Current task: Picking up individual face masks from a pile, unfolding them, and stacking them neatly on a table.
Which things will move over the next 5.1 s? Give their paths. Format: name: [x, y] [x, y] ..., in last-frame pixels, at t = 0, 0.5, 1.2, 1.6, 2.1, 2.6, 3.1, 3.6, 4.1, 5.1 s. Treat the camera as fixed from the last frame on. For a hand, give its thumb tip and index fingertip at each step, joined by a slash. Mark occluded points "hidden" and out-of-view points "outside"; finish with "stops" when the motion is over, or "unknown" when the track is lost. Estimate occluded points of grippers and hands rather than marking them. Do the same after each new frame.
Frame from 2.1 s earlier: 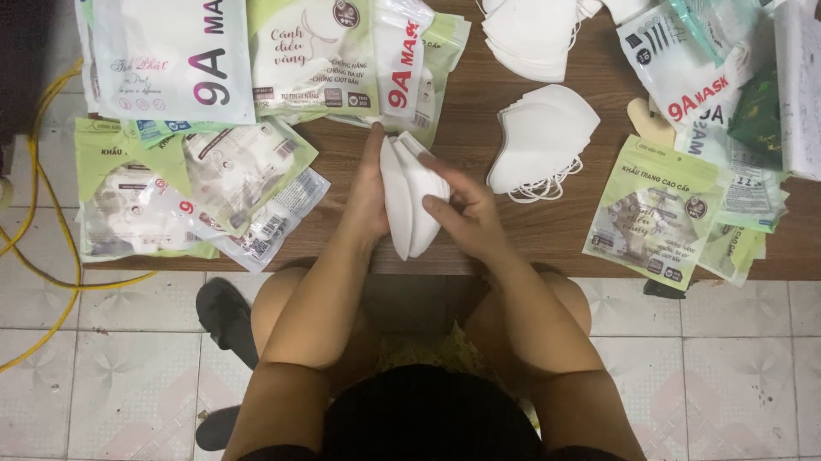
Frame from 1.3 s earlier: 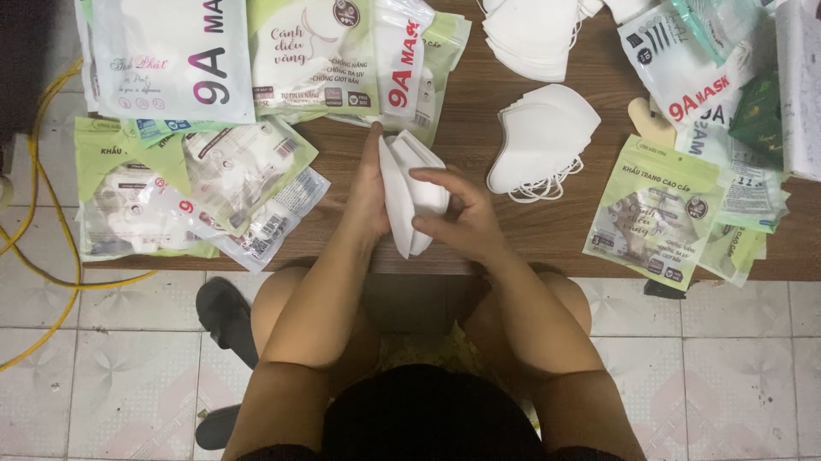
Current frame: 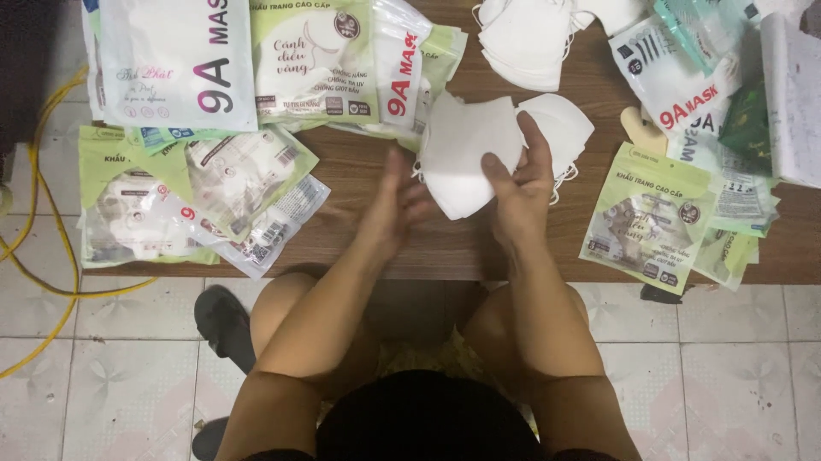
stack of white face masks: [467, 154] [430, 148] [441, 169] [443, 168] [375, 128] [388, 136] [387, 127] [387, 128] [409, 139] [438, 176]
white face mask: [554, 134] [554, 134] [554, 134] [554, 134] [554, 134] [532, 147] [541, 131] [432, 155] hidden hidden
left hand: [390, 148]/[413, 171] [434, 172]/[420, 156] [430, 193]/[430, 175] [425, 186]/[415, 171] [389, 155]/[374, 125] [407, 164]/[389, 134] [389, 137]/[385, 131] [401, 145]/[398, 128] [419, 173]/[407, 146] [417, 194]/[409, 197]
right hand: [488, 155]/[523, 119] [455, 175]/[482, 129] [459, 193]/[458, 177] [447, 182]/[453, 176] [525, 150]/[545, 109] [522, 151]/[541, 108] [548, 124]/[566, 111] [438, 136]/[444, 126] [432, 165]/[475, 100] [439, 170]/[446, 150]

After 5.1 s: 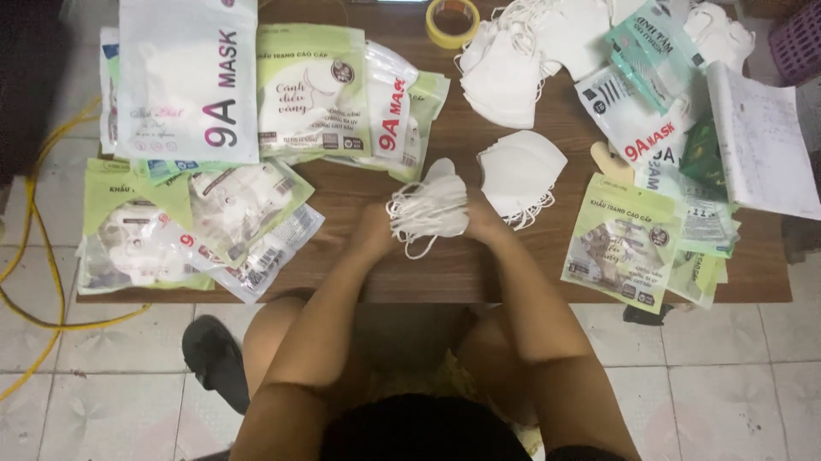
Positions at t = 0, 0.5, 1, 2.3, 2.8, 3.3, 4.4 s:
stack of white face masks: [430, 207] [378, 200] [118, 194] [307, 155] [274, 156] [373, 188] [482, 175]
teal mask pouch: [654, 53] [654, 53] [654, 53] [668, 53] [489, 153] [407, 255] [434, 234]
left hand: [411, 224]/[403, 227] [357, 202]/[352, 197] [196, 184]/[224, 212] [358, 163]/[348, 176] [328, 164]/[299, 199] [393, 223]/[342, 230] [439, 206]/[410, 189]
right hand: [431, 202]/[437, 184] [415, 190]/[432, 156] [358, 144]/[405, 102] [620, 128]/[633, 114] [443, 206]/[448, 186] [426, 222]/[407, 190] [487, 177]/[508, 153]

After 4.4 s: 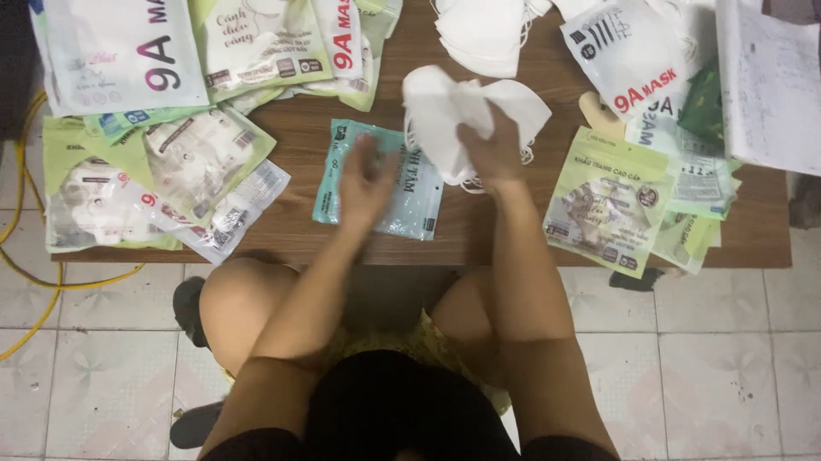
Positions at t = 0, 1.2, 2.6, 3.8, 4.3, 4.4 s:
stack of white face masks: [449, 122] [435, 154] [404, 185] hidden hidden hidden
teal mask pouch: [381, 181] [338, 178] [324, 156] [277, 207] [315, 248] [317, 240]
left hand: [399, 154]/[372, 137] [369, 183]/[374, 178] [368, 186]/[364, 174] [382, 243]/[397, 208] [339, 214]/[337, 171] [342, 200]/[342, 183]
right hand: [452, 123]/[478, 97] [459, 149]/[501, 120] [405, 177]/[422, 154] [384, 172]/[398, 163] [384, 164]/[399, 148] [387, 165]/[400, 147]

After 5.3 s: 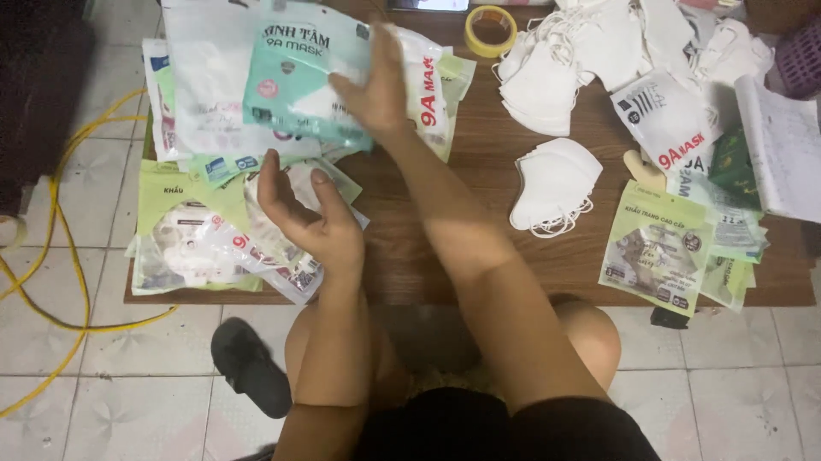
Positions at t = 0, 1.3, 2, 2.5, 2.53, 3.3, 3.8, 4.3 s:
teal mask pouch: [309, 74] [352, 101] stops
white face mask: [554, 183] [533, 192] [477, 218] [456, 177] [446, 172] [437, 181] [450, 202] [463, 196]
white face mask: hidden hidden hidden [477, 220] [477, 220] [461, 225] [478, 235] [470, 233]
left hand: [313, 176]/[271, 162] [463, 203]/[467, 192] [457, 190]/[467, 188] [434, 170]/[439, 171] [428, 168]/[434, 167] [417, 167]/[427, 164] [438, 188]/[444, 185] [456, 202]/[464, 201]
right hand: [333, 72]/[376, 19] [554, 174]/[557, 164] [503, 186]/[502, 181] [506, 184]/[504, 173] [502, 186]/[503, 173] [472, 209]/[478, 195] [480, 223]/[482, 209] [468, 221]/[474, 206]

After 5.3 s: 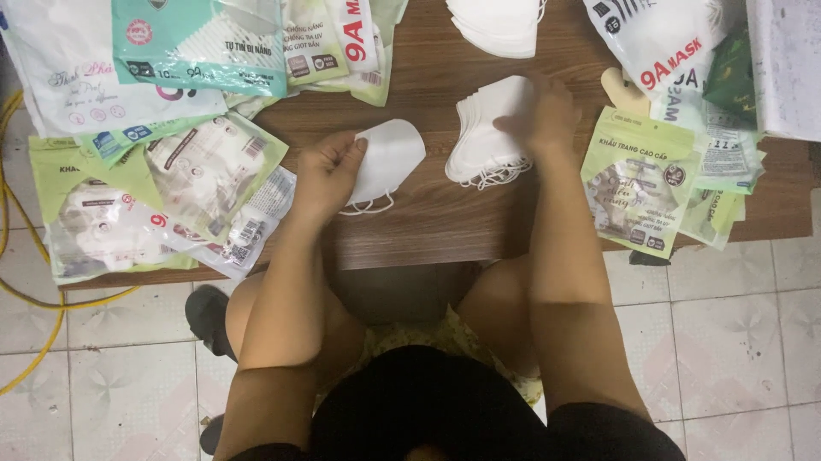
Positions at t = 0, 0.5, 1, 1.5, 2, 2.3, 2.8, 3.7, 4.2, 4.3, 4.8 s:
white face mask: [384, 160] [375, 149] [392, 134] [385, 159] [383, 156] [381, 157] [381, 158] [380, 151] [391, 137] [391, 138] [387, 157]
white face mask: [493, 125] [441, 145] [402, 176] hidden hidden hidden hidden hidden hidden hidden hidden
white face mask: hidden hidden [479, 134] [479, 134] [479, 134] [479, 134] [478, 136] [447, 147] [398, 183] [398, 184] hidden
left hand: [361, 142]/[373, 143] [355, 136]/[365, 143] [377, 141]/[383, 139] [365, 143]/[373, 135] [361, 141]/[371, 132] [361, 141]/[371, 135] [364, 143]/[374, 136] [361, 140]/[370, 135] [379, 147]/[386, 143] [382, 148]/[387, 144] [367, 142]/[373, 128]
right hand: [496, 121]/[526, 77] [470, 117]/[473, 107] [416, 137]/[424, 129] [489, 114]/[503, 76] [494, 122]/[507, 79] [499, 124]/[508, 106] [497, 124]/[508, 105] [476, 116]/[473, 106] [416, 137]/[419, 130] [413, 138]/[417, 132] [486, 124]/[497, 86]

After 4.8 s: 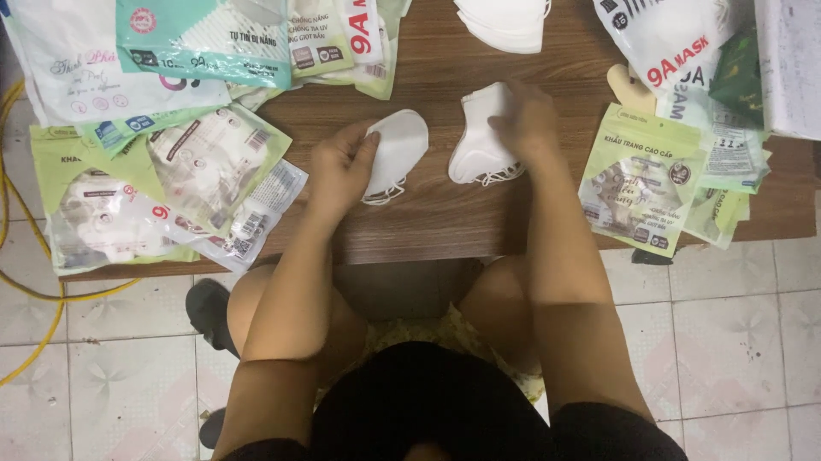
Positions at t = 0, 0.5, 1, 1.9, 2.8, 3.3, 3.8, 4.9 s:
white face mask: [482, 132] [477, 133] [426, 175] hidden hidden hidden hidden hidden
white face mask: hidden hidden [499, 121] [499, 121] [478, 127] [426, 165] [406, 171] hidden
left hand: [374, 136]/[379, 122] [372, 134]/[380, 121] [381, 136]/[387, 130] [385, 142]/[393, 130] [374, 136]/[381, 123] [387, 137]/[391, 130] [397, 142]/[398, 133] [373, 135]/[375, 128]
right hand: [492, 120]/[504, 82] [498, 113]/[495, 99] [436, 133]/[435, 131] [491, 123]/[522, 69] [507, 95]/[511, 84] [441, 127]/[446, 120] [417, 143]/[426, 116] [494, 113]/[516, 69]

